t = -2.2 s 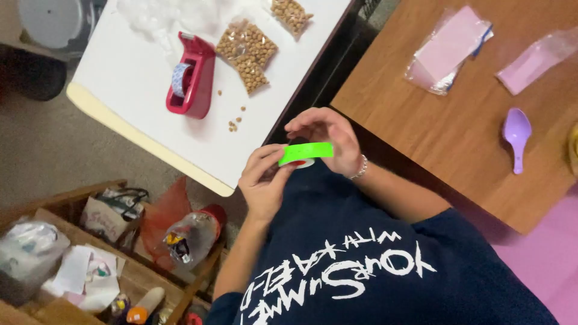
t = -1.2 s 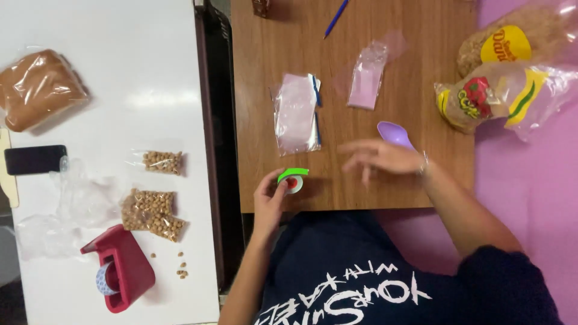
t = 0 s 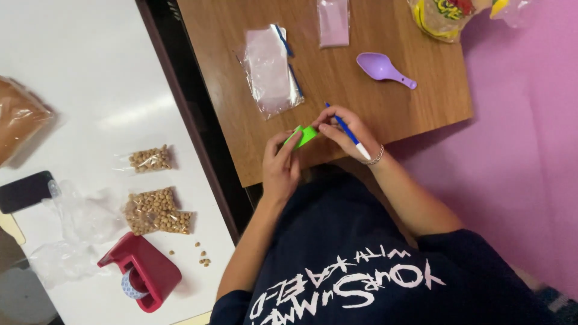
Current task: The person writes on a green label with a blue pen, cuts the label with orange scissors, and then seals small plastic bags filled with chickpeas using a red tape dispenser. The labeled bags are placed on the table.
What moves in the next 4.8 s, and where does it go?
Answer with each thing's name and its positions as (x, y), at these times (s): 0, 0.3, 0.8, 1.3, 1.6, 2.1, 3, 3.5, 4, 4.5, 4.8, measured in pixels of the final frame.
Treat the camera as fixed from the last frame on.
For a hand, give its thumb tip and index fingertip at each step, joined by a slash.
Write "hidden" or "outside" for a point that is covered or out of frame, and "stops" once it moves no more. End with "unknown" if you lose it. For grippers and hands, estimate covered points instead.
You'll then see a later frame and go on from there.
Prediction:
green label roll: (303, 136) (296, 155) (303, 134) (320, 122) (281, 134) (317, 120) (289, 130) (294, 136) (329, 78) (335, 77) (336, 77)
blue pen with white cap: (348, 132) (352, 151) (327, 139) (352, 125) (345, 102) (332, 86) (356, 108) (372, 85) (370, 41) (375, 27) (382, 40)
purple plastic scoop: (383, 70) (383, 70) (383, 70) (383, 70) (383, 70) (383, 70) (383, 70) (383, 70) (388, 59) (398, 44) (398, 44)
left hand: (296, 148)/(300, 131) (294, 164)/(301, 154) (297, 143)/(301, 130) (311, 123)/(311, 125) (309, 124)/(308, 128) (308, 121)/(307, 124) (316, 131)/(319, 127) (325, 135)/(320, 118) (331, 109)/(328, 88) (337, 101)/(338, 85) (336, 102)/(338, 84)
right hand: (322, 126)/(318, 118) (321, 143)/(326, 131) (318, 128)/(320, 124) (336, 108)/(344, 110) (334, 75)/(329, 90) (321, 66)/(318, 75) (343, 92)/(337, 102) (363, 69)/(352, 77) (356, 35)/(335, 57) (338, 60)/(344, 57) (337, 66)/(350, 61)

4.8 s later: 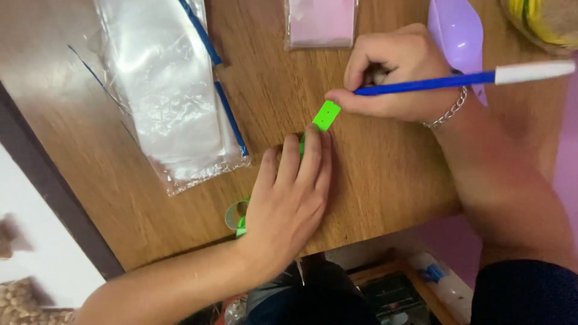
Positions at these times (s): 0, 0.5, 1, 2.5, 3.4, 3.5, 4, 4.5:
blue pen with white cap: (456, 80) (432, 58) (428, 58) (420, 63) (415, 63) (417, 60) (415, 64) (410, 64)

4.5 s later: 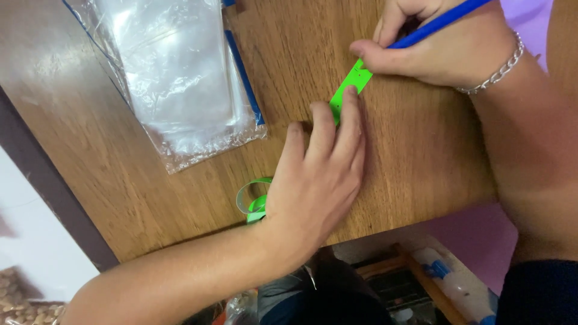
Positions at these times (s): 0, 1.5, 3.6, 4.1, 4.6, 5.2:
blue pen with white cap: (459, 13) (452, 17) hidden hidden hidden (435, 35)

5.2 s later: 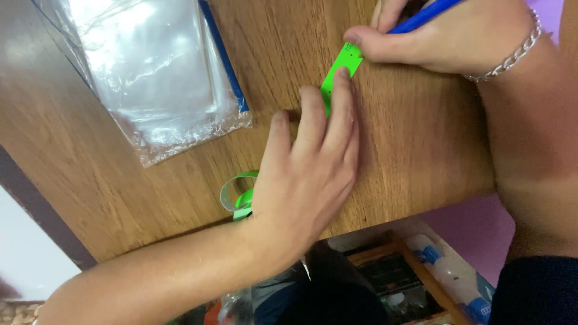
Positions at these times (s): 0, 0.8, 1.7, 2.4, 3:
blue pen with white cap: (435, 10) (427, 13) (429, 17) (426, 16) (418, 20)
right hand: (350, 36)/(385, 45) (357, 31)/(399, 45) (351, 38)/(387, 56) (354, 32)/(393, 47) (355, 29)/(397, 41)

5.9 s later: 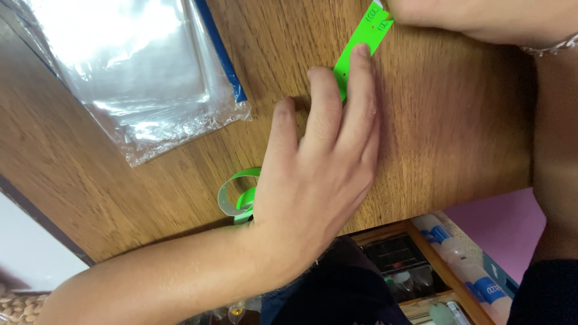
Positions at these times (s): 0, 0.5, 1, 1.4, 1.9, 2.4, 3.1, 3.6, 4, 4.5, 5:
green label roll: (363, 42) (365, 43) (373, 56) (368, 58) (369, 59) (371, 57) (371, 57) (375, 60) stops
blue pen with white cap: hidden hidden outside outside outside outside outside outside outside outside (482, 0)
left hand: (358, 119)/(360, 62) (365, 120)/(363, 64) (378, 139)/(373, 85) (378, 137)/(375, 80) (380, 138)/(378, 80) (381, 137)/(376, 80) (379, 138)/(377, 83) (382, 139)/(376, 83) (380, 136)/(377, 81) (380, 137)/(375, 84) (384, 140)/(378, 84)

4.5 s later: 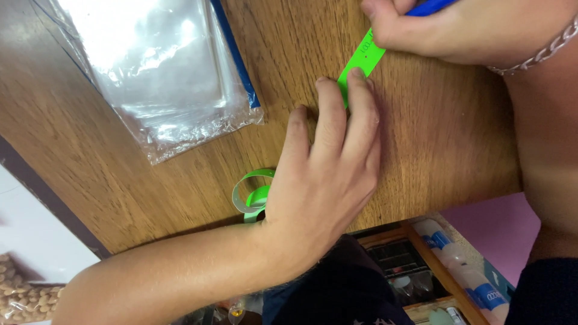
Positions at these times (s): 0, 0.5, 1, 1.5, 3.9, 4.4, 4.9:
blue pen with white cap: (432, 6) (465, 8) (468, 5) (460, 8) hidden (409, 31) hidden
right hand: (363, 10)/(426, 14) (407, 32)/(437, 47) (363, 38)/(408, 56) (372, 40)/(408, 52) unknown

